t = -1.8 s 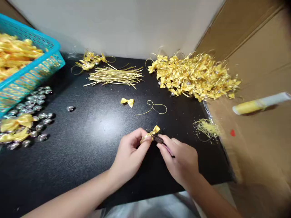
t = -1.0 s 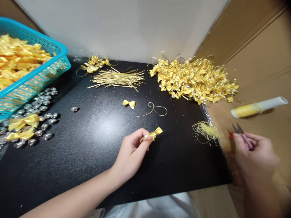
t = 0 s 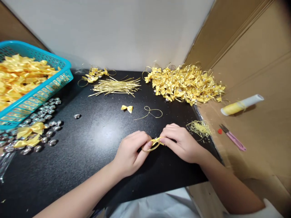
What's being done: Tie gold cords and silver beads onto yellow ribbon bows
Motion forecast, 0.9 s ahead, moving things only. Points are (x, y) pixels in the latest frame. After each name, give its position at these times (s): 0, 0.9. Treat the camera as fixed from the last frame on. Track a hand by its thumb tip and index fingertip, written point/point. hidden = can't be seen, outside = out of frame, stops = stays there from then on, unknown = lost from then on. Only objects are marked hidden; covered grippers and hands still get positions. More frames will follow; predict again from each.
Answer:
yellow bow with cord loop and bead: (156, 142) (181, 115)
left hand: (152, 142)/(150, 150) (153, 139)/(152, 141)
right hand: (159, 138)/(162, 146) (172, 116)/(178, 126)

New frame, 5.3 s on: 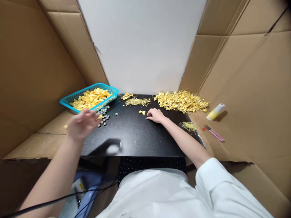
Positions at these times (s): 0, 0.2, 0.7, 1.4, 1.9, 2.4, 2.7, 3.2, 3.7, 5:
right hand: (147, 118)/(148, 117) (147, 118)/(148, 119) (152, 116)/(154, 119) (153, 122)/(153, 120) (153, 123)/(154, 125) (152, 122)/(153, 122) (152, 125)/(153, 123) (152, 125)/(154, 126) (152, 122)/(154, 123) (153, 124)/(154, 118)

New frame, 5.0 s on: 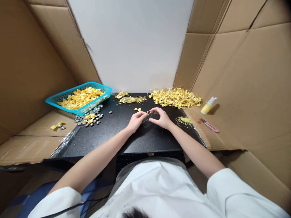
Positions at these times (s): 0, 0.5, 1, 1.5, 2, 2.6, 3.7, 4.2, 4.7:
right hand: (149, 120)/(150, 114) (149, 118)/(150, 108) (148, 120)/(148, 112) (152, 118)/(150, 114) (151, 118)/(150, 115) (155, 116)/(155, 115) (152, 119)/(151, 117) stops

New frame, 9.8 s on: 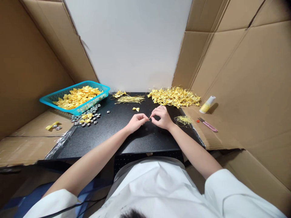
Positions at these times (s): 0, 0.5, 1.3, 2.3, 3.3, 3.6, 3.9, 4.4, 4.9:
yellow ribbon bow: (136, 109) (136, 109) (136, 109) (136, 109) (136, 109) (136, 109) (136, 109) (137, 109) (145, 119)
gold cord: (150, 119) (149, 120) (149, 119) (148, 118) (155, 126) (157, 128) (161, 125) (160, 129) (159, 132)
left hand: (149, 119)/(147, 122) (149, 120)/(147, 122) (148, 120)/(146, 122) (148, 120)/(145, 121) (153, 125)/(152, 128) (163, 150)/(160, 154) (161, 144)/(165, 140) (137, 110)/(135, 109) (146, 118)/(143, 118)
right hand: (151, 118)/(151, 119) (151, 118)/(151, 120) (150, 118)/(151, 120) (151, 116)/(151, 118) (145, 117)/(143, 123) (158, 107)/(160, 108) (161, 102)/(163, 106) (159, 102)/(161, 103) (154, 119)/(156, 124)

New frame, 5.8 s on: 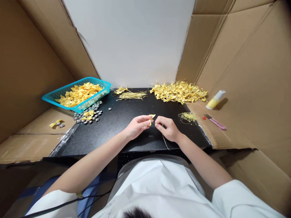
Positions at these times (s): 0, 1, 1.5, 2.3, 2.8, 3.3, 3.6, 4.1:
yellow ribbon bow: (151, 120) (151, 122) (151, 123) (152, 121) (151, 119) (154, 124) stops
gold cord: (164, 138) (164, 140) (165, 140) (164, 140) (162, 133) (163, 134) (163, 134) (159, 128)
left hand: (151, 122)/(151, 118) (150, 127)/(151, 119) (150, 128)/(151, 120) (152, 125)/(151, 116) (153, 123)/(152, 114) (156, 127)/(157, 119) (156, 127)/(157, 121) (156, 128)/(158, 121)
right hand: (156, 124)/(158, 129) (155, 125)/(155, 129) (154, 125)/(154, 129) (151, 123)/(151, 125) (155, 118)/(154, 118) (156, 117)/(155, 120) (153, 120)/(154, 120) (167, 104)/(167, 101)

